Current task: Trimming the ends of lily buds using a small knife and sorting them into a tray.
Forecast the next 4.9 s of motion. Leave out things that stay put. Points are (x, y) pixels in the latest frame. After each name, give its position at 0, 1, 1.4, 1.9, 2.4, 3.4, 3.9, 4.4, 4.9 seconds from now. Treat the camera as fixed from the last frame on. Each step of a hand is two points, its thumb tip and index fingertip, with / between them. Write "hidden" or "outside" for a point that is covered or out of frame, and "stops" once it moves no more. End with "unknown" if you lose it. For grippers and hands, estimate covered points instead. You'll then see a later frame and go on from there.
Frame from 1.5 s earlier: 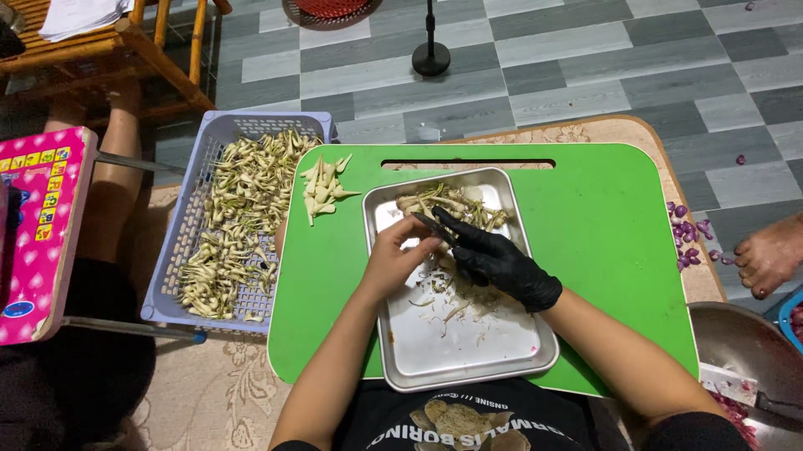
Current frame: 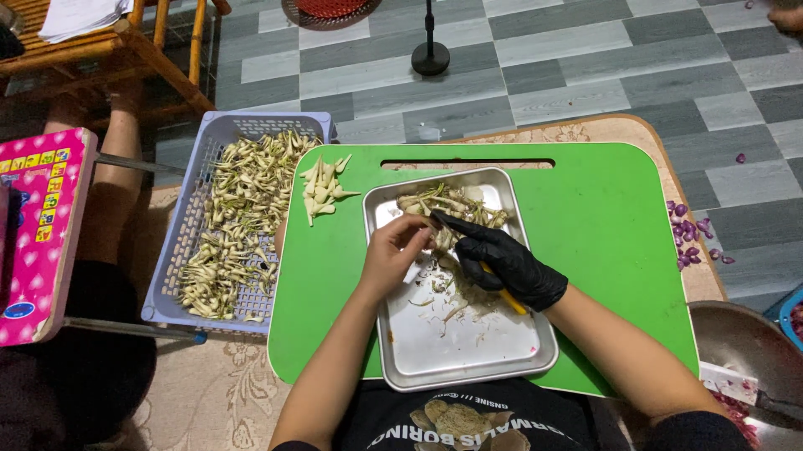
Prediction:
pale lily bud: (430, 231) (434, 237) (434, 235) (425, 220) (421, 219) (420, 218) (423, 229) stops
left hand: (428, 231)/(433, 227) (445, 248)/(441, 236) (437, 237)/(434, 239) (426, 224)/(422, 219) (426, 226)/(419, 220) (421, 221)/(417, 216) (434, 235)/(426, 223) stops

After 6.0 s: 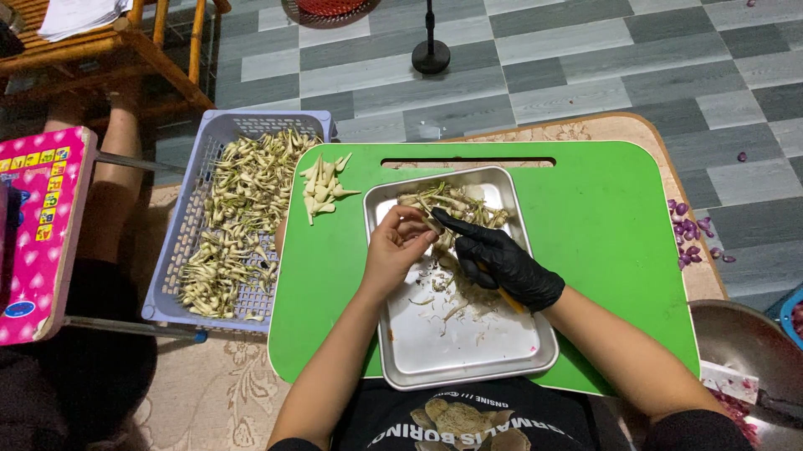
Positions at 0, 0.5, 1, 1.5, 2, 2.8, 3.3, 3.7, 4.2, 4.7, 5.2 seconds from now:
pale lily bud: (428, 227) (427, 222) (416, 215) (426, 221) (420, 218) (428, 226) (425, 228) (430, 227) (428, 226) stops
left hand: (432, 233)/(421, 215) (430, 226)/(424, 218) (418, 216)/(412, 210) (429, 227)/(423, 220) (419, 220)/(410, 221) (432, 233)/(419, 228) stops
right hand: (462, 238)/(442, 223) (462, 239)/(441, 220) (472, 233)/(448, 209) (465, 234)/(446, 214) (460, 237)/(445, 213) (460, 239)/(438, 222) (458, 253)/(437, 225) (463, 241)/(442, 222) (462, 245)/(443, 223) (456, 249)/(439, 225) (451, 250)/(434, 220)

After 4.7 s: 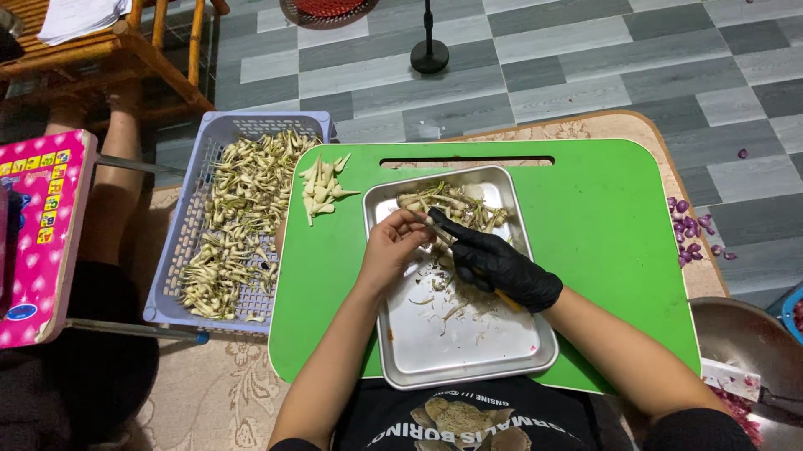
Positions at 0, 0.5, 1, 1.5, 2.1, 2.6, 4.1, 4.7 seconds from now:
pale lily bud: (425, 224) (422, 227) (428, 222) (430, 223) (430, 223) (428, 224) (419, 231) (443, 240)
left hand: (429, 233)/(424, 216) (431, 233)/(425, 216) (428, 229)/(428, 216) (427, 228)/(428, 216) (429, 229)/(428, 217) (428, 230)/(426, 218) (426, 234)/(427, 234) (435, 244)/(443, 240)
right hand: (455, 249)/(438, 224) (450, 250)/(433, 220) (464, 231)/(449, 206) (462, 239)/(444, 216) (460, 238)/(444, 216) (457, 244)/(441, 221) (455, 251)/(442, 224) (462, 232)/(454, 215)

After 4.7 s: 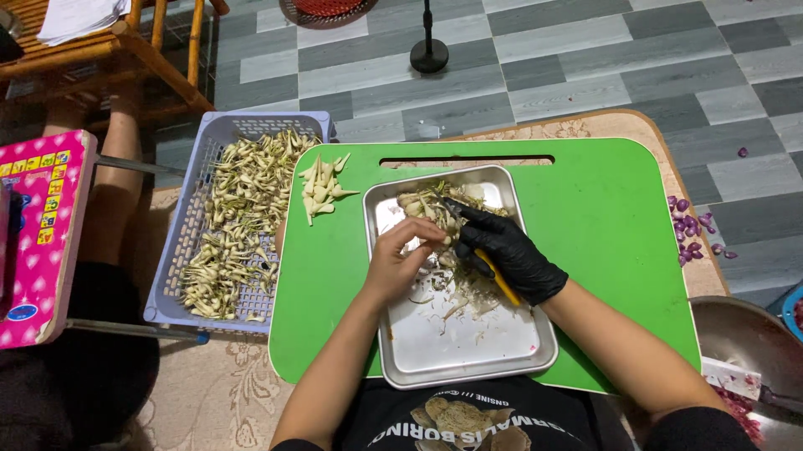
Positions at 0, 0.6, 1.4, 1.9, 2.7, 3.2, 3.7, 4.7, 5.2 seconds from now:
small knife with yellow handle: (478, 251) (454, 244) (458, 234) (456, 242) (449, 248) (441, 252) stops
pale lily bud: (442, 239) (338, 193) hidden hidden hidden hidden hidden hidden hidden
left hand: (434, 244)/(441, 240) (321, 198)/(316, 185) (363, 202)/(361, 187) (361, 201)/(364, 191) (348, 194)/(350, 182) (345, 195)/(348, 184) (352, 198)/(354, 185) stops
right hand: (461, 232)/(453, 214) (447, 250)/(440, 207) (455, 249)/(439, 210) (453, 249)/(436, 208) (440, 250)/(429, 224) (434, 260)/(422, 233) stops

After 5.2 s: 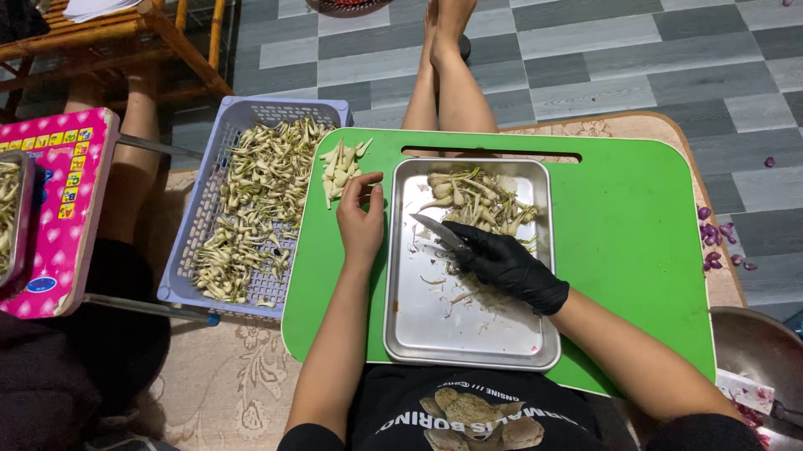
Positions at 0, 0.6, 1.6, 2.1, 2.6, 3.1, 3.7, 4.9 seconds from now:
small knife with yellow handle: (460, 246) (460, 246) (460, 246) (459, 246) (459, 246) (460, 247) (460, 245) (493, 223)
left hand: (377, 188)/(380, 177) (376, 188)/(381, 176) (376, 189)/(380, 177) (376, 189)/(380, 177) (375, 189)/(380, 178) (376, 189)/(381, 177) (381, 191)/(385, 179) (452, 241)/(453, 223)
right hand: (458, 254)/(448, 224) (458, 251)/(450, 222) (458, 253)/(449, 225) (458, 253)/(448, 225) (457, 254)/(447, 225) (458, 254)/(448, 225) (458, 251)/(448, 222) (485, 222)/(487, 196)

